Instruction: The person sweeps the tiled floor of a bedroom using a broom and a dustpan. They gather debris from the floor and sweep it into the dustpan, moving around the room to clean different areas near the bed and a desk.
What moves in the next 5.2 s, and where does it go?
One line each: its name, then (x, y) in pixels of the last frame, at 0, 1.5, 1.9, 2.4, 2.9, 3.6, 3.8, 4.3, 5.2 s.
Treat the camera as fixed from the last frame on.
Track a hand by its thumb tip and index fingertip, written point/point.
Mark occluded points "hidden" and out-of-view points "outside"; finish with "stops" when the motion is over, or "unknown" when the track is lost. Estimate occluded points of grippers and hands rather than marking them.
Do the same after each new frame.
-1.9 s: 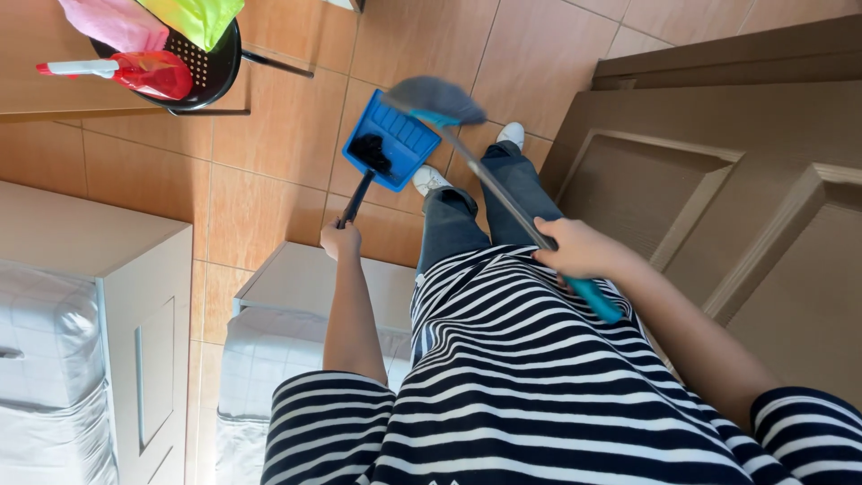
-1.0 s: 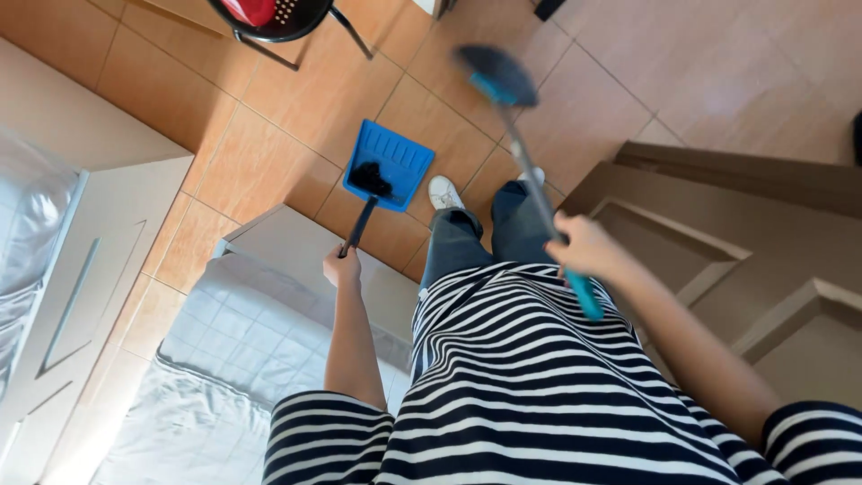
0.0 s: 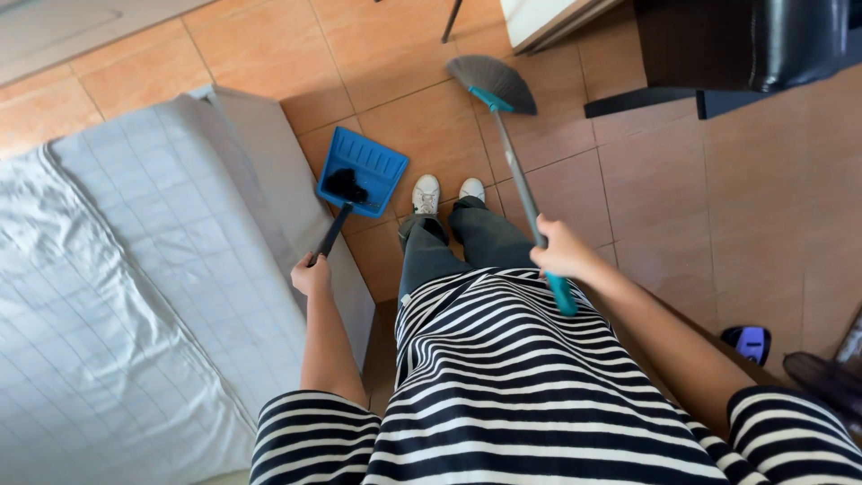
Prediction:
grey and teal broom: (516, 172) (406, 245) (479, 171) (453, 212) (559, 195) (491, 192) (413, 155) (307, 24) (357, 150)
blue dustpan with long dark handle: (360, 179) (351, 218) (356, 213) (366, 191) (378, 169) (361, 178) (350, 187) (329, 159) (305, 148)
left hand: (321, 254)/(309, 253) (361, 289)/(349, 291) (361, 285)/(348, 285) (363, 266)/(351, 264) (359, 241)/(346, 239) (349, 252)/(339, 250) (341, 257)/(332, 255) (326, 233)/(322, 233) (329, 210)/(325, 214)
right hand: (536, 252)/(540, 214) (501, 280)/(474, 242) (572, 255)/(557, 206) (525, 275)/(507, 239) (654, 290)/(631, 253) (512, 249)/(516, 244) (463, 213)/(453, 199) (383, 100)/(373, 50) (447, 200)/(422, 157)

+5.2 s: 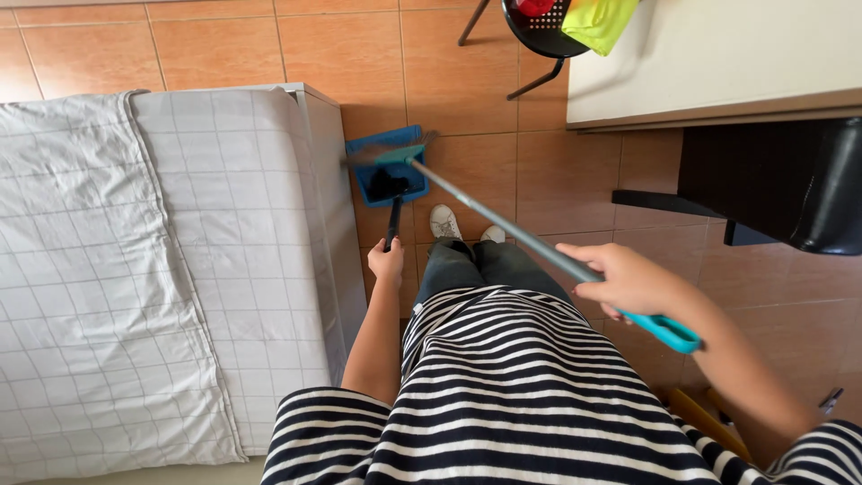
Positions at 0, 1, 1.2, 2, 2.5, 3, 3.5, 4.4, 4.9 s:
grey and teal broom: (496, 220) (543, 265) (538, 232) (491, 194) (542, 163) (562, 259) (542, 338) (507, 94) (447, 34)
blue dustpan with long dark handle: (389, 174) (409, 196) (406, 199) (394, 204) (416, 232) (421, 283) (415, 289) (427, 257) (413, 201)
left hand: (396, 237)/(386, 238) (396, 267)/(382, 263) (395, 273)/(382, 269) (400, 280)/(389, 279) (466, 356)/(459, 352) outside outside (475, 380)/(472, 379) (433, 269)/(431, 270)
right hand: (577, 293)/(553, 243) (639, 348)/(620, 303) (627, 325)/(616, 280) (618, 231)/(593, 200) (639, 165)/(624, 163) (655, 243)/(611, 232) (592, 289)/(571, 286) (645, 13)/(629, 24) (553, 40)/(520, 17)

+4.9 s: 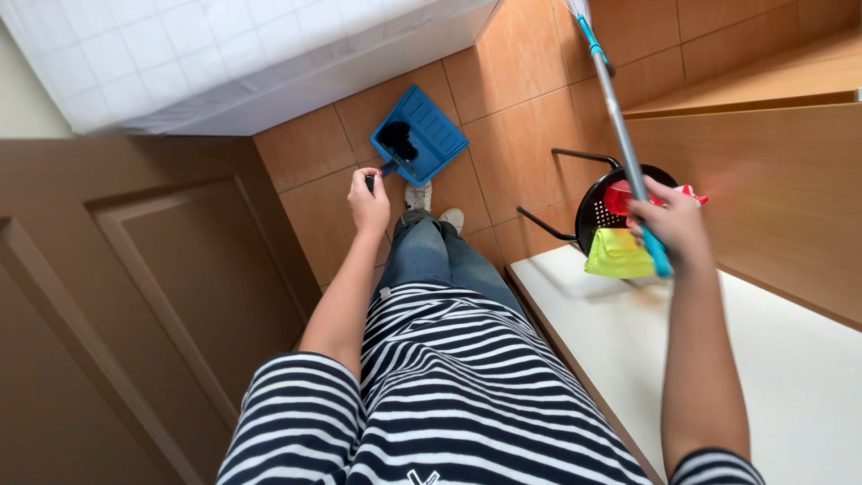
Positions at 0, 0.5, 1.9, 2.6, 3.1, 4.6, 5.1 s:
grey and teal broom: (614, 115) (494, 172) (417, 56) outside outside (420, 38) (458, 34)
blue dustpan with long dark handle: (415, 140) (415, 120) stops
brown panelled door: (141, 303) (141, 303) (141, 303) (125, 266) (92, 188) (164, 223) (164, 223)
left hand: (377, 174)/(374, 173) (386, 142)/(382, 138) unknown
right hand: (629, 207)/(636, 174) (527, 266)/(527, 230) (381, 79)/(382, 87) (417, 48)/(423, 26) (465, 59)/(450, 50) (433, 91)/(419, 80) (471, 70)/(460, 64)

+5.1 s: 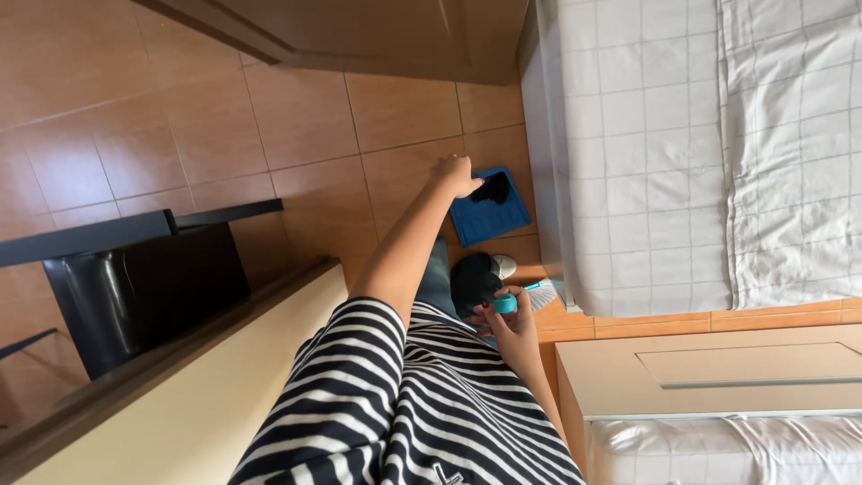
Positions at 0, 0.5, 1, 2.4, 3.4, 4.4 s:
grey and teal broom: (519, 299) (527, 312) (565, 349) (405, 278) (384, 233) (414, 300)
blue dustpan with long dark handle: (486, 205) (489, 204) (491, 216) (442, 159) stops
left hand: (484, 183)/(466, 165) (460, 188)/(461, 182) (454, 218)/(455, 219) (362, 159)/(349, 165) (376, 172)/(365, 184) (375, 171)/(365, 180)
right hand: (489, 305)/(497, 295) (507, 321)/(513, 316) (594, 354)/(572, 363) (381, 300)/(387, 294) (354, 292)/(356, 279) (382, 359)/(391, 343)

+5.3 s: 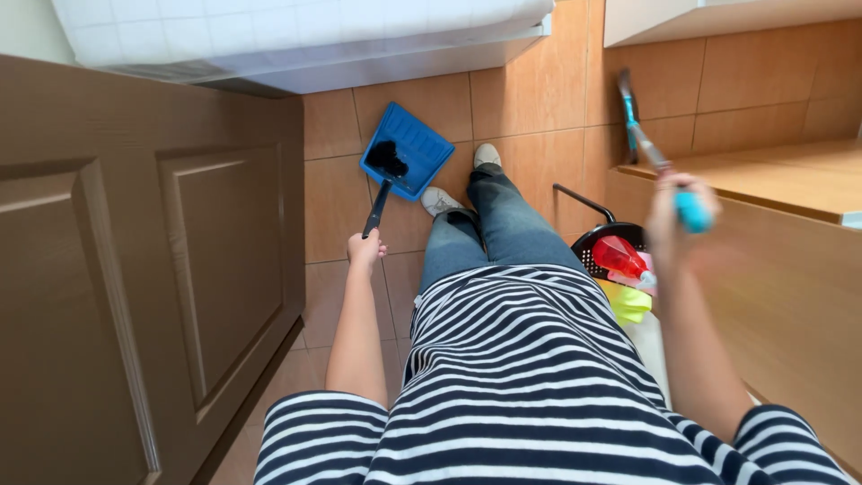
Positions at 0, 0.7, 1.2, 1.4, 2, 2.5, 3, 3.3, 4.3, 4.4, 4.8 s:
grey and teal broom: (651, 152) (739, 153) (740, 120) (661, 146) (590, 196) (548, 220) (622, 227) (540, 218) (521, 221) (504, 229) (543, 298)
blue dustpan with long dark handle: (404, 156) (446, 147) (474, 130) (478, 129) (471, 132) (464, 138) (461, 139) (458, 136) (449, 136) (443, 140) (451, 148)
left hand: (375, 228)/(377, 238) (406, 205)/(405, 215) (439, 191)/(438, 201) (443, 188)/(443, 201) (416, 179)/(414, 194) (403, 175)/(398, 187) (404, 174)/(398, 186) (404, 173)/(400, 186) (383, 156)/(376, 164) (379, 160)/(372, 170) (386, 165)/(384, 172)
right hand: (672, 173)/(670, 183) outside (704, 151)/(700, 164) (632, 188)/(638, 196) (606, 274)/(583, 259) (540, 281)/(531, 274) (578, 300)/(604, 278) (533, 293)/(553, 262) (502, 297)/(522, 267) (503, 311)/(517, 273) (526, 408)/(548, 366)

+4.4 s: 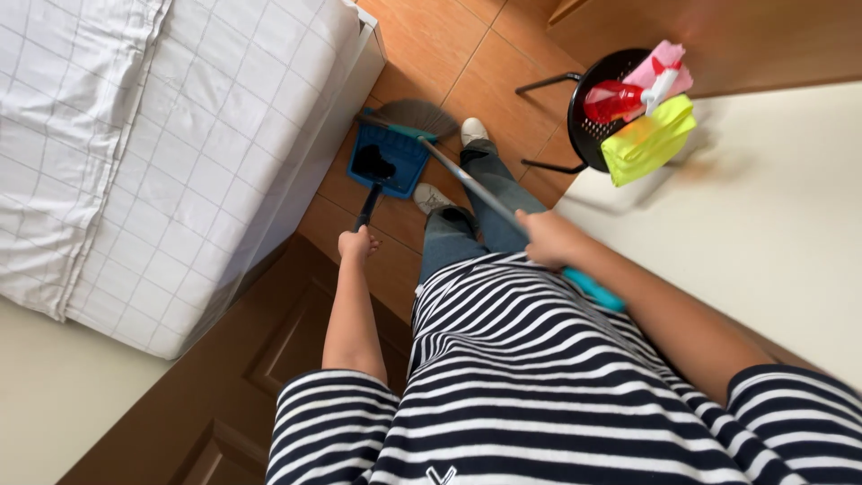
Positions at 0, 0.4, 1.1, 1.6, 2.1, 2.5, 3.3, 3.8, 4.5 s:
grey and teal broom: (475, 189) (544, 216) (589, 287) (643, 343) (577, 322) (578, 263) (565, 274) (502, 303) (498, 282)
blue dustpan with long dark handle: (387, 164) (395, 164) (431, 189) (450, 212) (441, 215) (444, 198) stops
left hand: (362, 225)/(366, 235) (369, 224)/(373, 230) (385, 255)/(391, 256) (392, 267)/(397, 268) (397, 250)/(396, 255) (405, 233)/(402, 239) (401, 232)/(397, 240) (401, 230)/(397, 239) (394, 235)/(390, 244)
right hand: (537, 247)/(521, 206) (613, 312)/(605, 260) (629, 349)/(611, 330) (664, 413)/(659, 392) (604, 395)/(596, 365) (585, 347)/(590, 312) (578, 361)/(586, 318) (532, 380)/(530, 338) (519, 353)/(522, 313)

